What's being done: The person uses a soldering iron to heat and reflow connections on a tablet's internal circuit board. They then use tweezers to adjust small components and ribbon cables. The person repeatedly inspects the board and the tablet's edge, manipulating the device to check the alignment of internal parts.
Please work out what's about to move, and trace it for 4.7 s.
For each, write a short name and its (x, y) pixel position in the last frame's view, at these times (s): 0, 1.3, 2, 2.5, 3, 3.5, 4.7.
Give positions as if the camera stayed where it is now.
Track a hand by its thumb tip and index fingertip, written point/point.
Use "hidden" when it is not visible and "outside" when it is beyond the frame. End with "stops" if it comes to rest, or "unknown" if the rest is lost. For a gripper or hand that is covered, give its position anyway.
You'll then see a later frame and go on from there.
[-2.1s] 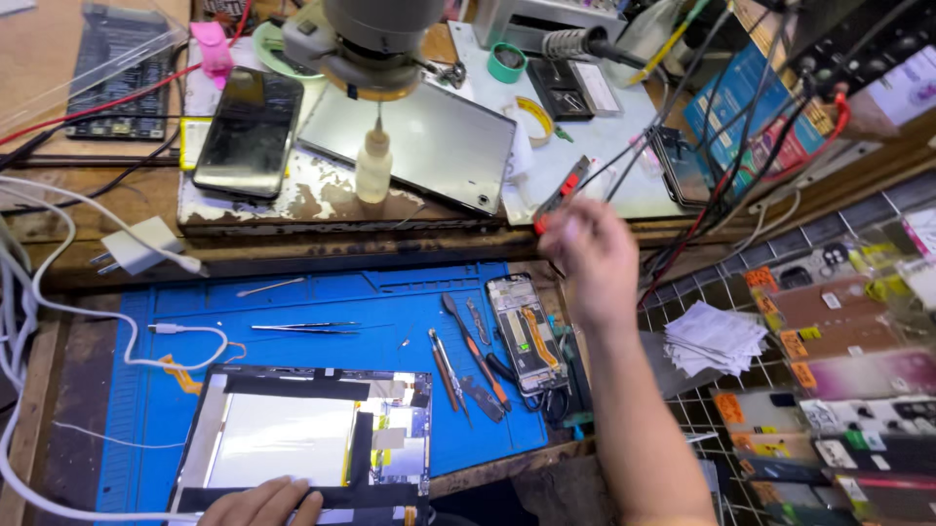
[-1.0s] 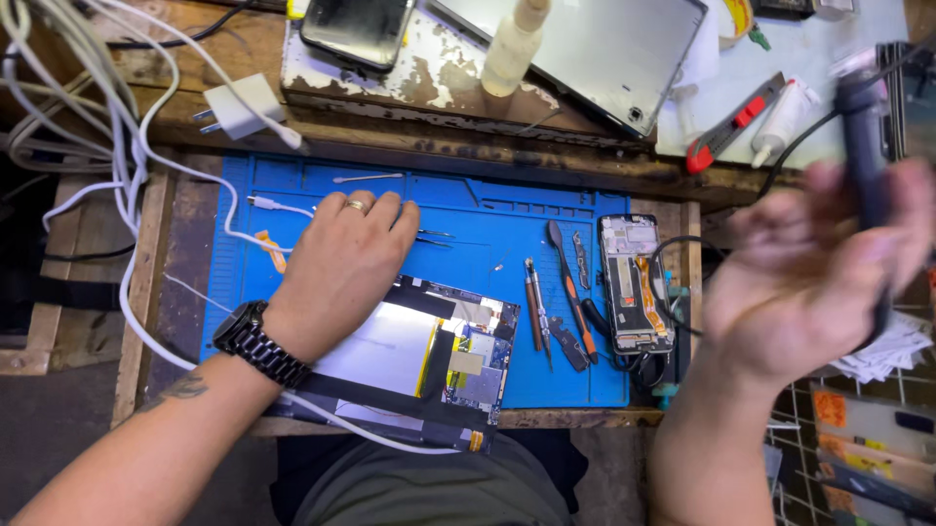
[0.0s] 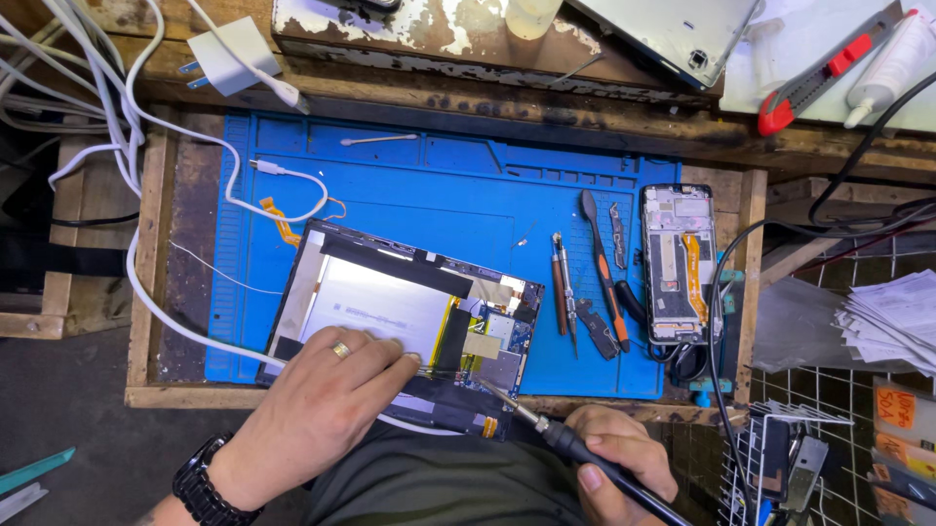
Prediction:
black-handled soldering iron: (576, 447) (561, 445) stops
right hand: (585, 467)/(602, 441) (571, 464)/(580, 433) (562, 459)/(574, 429) (558, 459)/(566, 429) (562, 461)/(568, 426) (560, 459)/(567, 427) (564, 454)/(571, 422)

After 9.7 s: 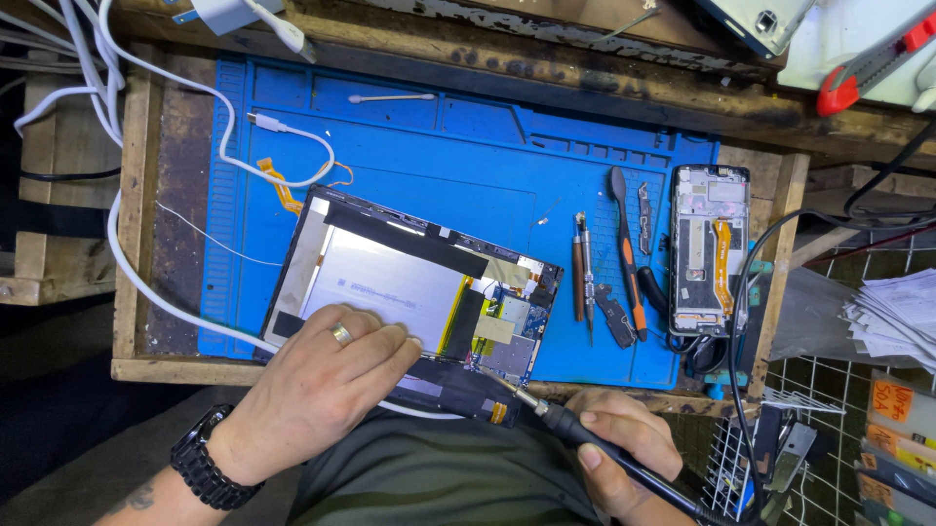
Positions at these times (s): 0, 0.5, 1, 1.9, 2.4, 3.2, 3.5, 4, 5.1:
black-handled soldering iron: (575, 432) (573, 430) (579, 431) (579, 429) (580, 431) (589, 428) (597, 429) (634, 431) (669, 412)
dark fine-tipped tweezers: (429, 357) (428, 355) (426, 354) (432, 349) (427, 351) (427, 357) (423, 358) (418, 353) (500, 315)
left hand: (388, 384)/(414, 342) (389, 382)/(412, 341) (386, 379)/(412, 340) (389, 376)/(416, 334) (386, 379)/(409, 337) (386, 382)/(410, 342) (382, 384)/(406, 345) (375, 384)/(398, 341) (457, 342)/(488, 297)
right hand: (583, 447)/(590, 413) (582, 443)/(587, 413) (589, 448)/(595, 413) (586, 447)/(594, 415) (592, 450)/(598, 417) (607, 455)/(608, 418) (621, 450)/(615, 417) (665, 458)/(657, 422) (683, 436)/(692, 410)

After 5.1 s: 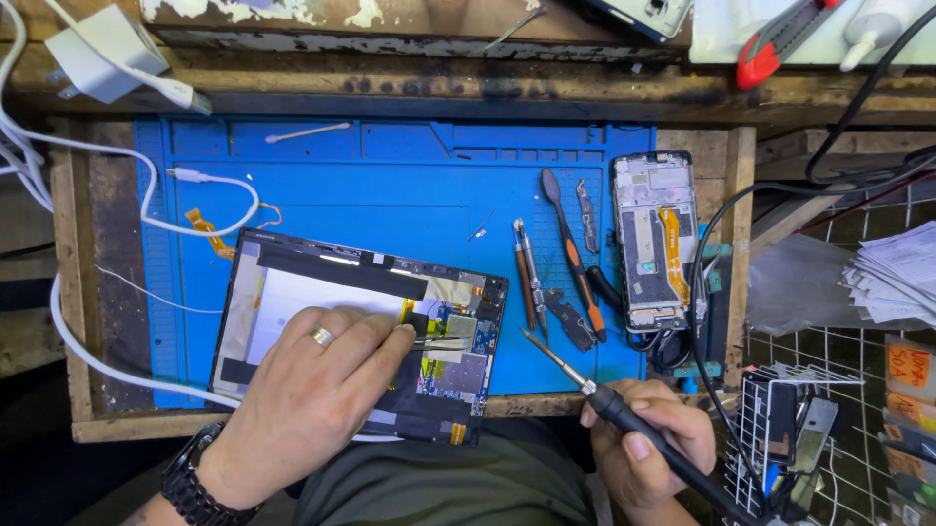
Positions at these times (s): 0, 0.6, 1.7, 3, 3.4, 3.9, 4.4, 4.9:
black-handled soldering iron: (622, 415) outside outside hidden hidden hidden hidden hidden
dark fine-tipped tweezers: (423, 342) (365, 297) (357, 226) (552, 379) (529, 387) (526, 380) (523, 384) (529, 390)
opened tablet with exposed battery and circuit board: (361, 338) (361, 338) (361, 338) (365, 353) (365, 358) (376, 364) stops
left hand: (382, 375)/(405, 326) (332, 329)/(348, 287) (309, 242)/(341, 217) (366, 368)/(343, 265) (375, 372)/(349, 262) (388, 377)/(362, 271) stops
right hand: (636, 439)/(645, 409) outside outside (555, 399)/(557, 355) (531, 406)/(535, 390) (520, 397)/(526, 380) (512, 395)/(527, 384) (520, 402)/(531, 387)

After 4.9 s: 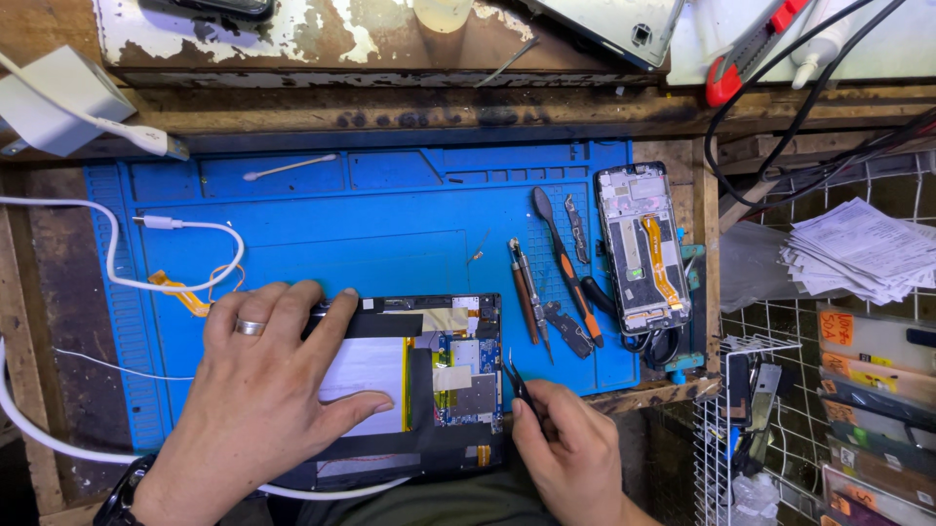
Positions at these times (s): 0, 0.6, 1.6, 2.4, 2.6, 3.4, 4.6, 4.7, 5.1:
dark fine-tipped tweezers: (524, 393) (525, 401) (529, 401) (528, 402) (521, 395) (528, 413) (528, 372) (522, 379) (512, 372)
right hand: (516, 405)/(525, 390) (512, 407)/(522, 388) (516, 402)/(525, 384) (515, 403)/(524, 381) (515, 403)/(523, 380) (538, 411)/(518, 364) (542, 392)/(532, 352) (538, 398)/(530, 360) (532, 402)/(520, 363)

